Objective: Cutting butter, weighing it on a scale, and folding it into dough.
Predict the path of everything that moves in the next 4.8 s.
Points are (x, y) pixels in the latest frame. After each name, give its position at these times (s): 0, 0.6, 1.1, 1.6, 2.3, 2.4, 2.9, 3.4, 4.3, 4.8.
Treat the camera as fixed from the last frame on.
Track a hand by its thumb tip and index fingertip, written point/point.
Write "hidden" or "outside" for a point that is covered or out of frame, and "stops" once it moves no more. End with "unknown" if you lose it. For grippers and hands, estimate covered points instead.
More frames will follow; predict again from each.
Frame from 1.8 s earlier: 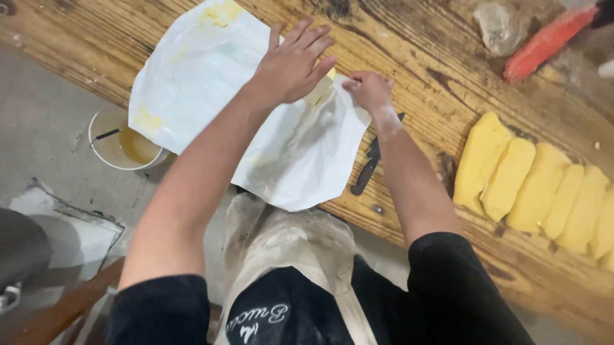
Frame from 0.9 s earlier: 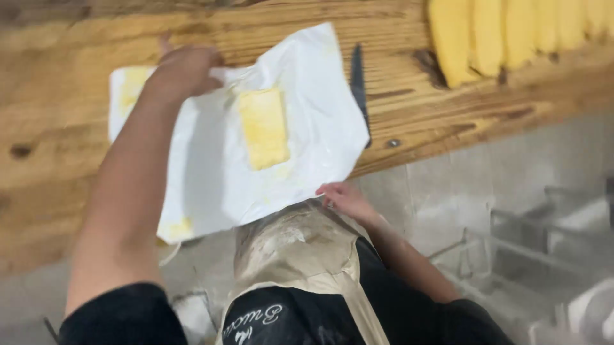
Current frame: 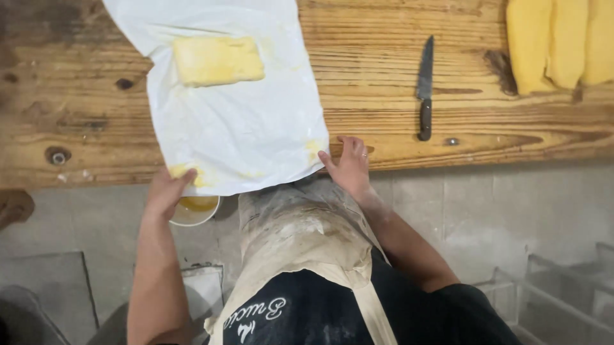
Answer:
white butter wrapper with green print: (235, 91) (225, 117) (202, 62) (191, 65) (192, 72) (184, 69) (198, 71) (268, 115) (536, 259) (484, 312)
yellow butter slab: (218, 60) (216, 105) hidden hidden hidden hidden hidden hidden hidden hidden
left hand: (199, 168)/(188, 166) (188, 203)/(195, 200) (243, 135)/(209, 84) (208, 99)/(195, 86) (181, 88)/(170, 77) (195, 93)/(156, 62) (195, 102)/(137, 73) (258, 130)/(257, 113) (472, 275)/(482, 248) unknown
right hand: (320, 156)/(336, 143) (321, 138)/(327, 127) (253, 124)/(225, 65) (233, 76)/(215, 64) (208, 56)/(196, 44) (208, 68)/(186, 33) (232, 77)/(214, 34) (311, 95)/(295, 74) (540, 260)/(537, 258) (488, 312)/(487, 307)

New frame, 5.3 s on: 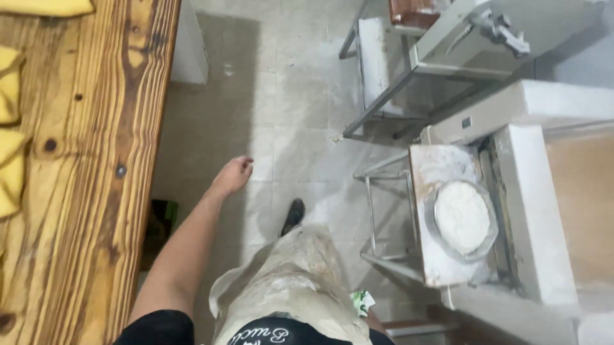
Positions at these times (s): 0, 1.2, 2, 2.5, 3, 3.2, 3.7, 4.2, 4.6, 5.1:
left hand: (249, 169)/(251, 166) outside outside outside outside outside outside outside outside outside

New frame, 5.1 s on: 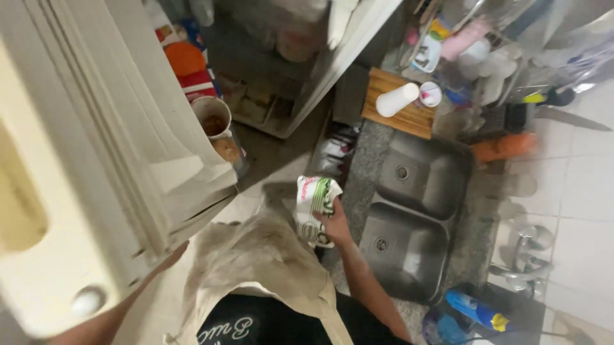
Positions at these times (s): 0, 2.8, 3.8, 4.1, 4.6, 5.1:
white refrigerator door: (110, 163) (233, 19) stops
left hand: (195, 254)/(199, 237) (175, 242)/(172, 237) outside outside unknown
right hand: (313, 214)/(331, 197) (286, 185)/(287, 181) outside outside outside outside

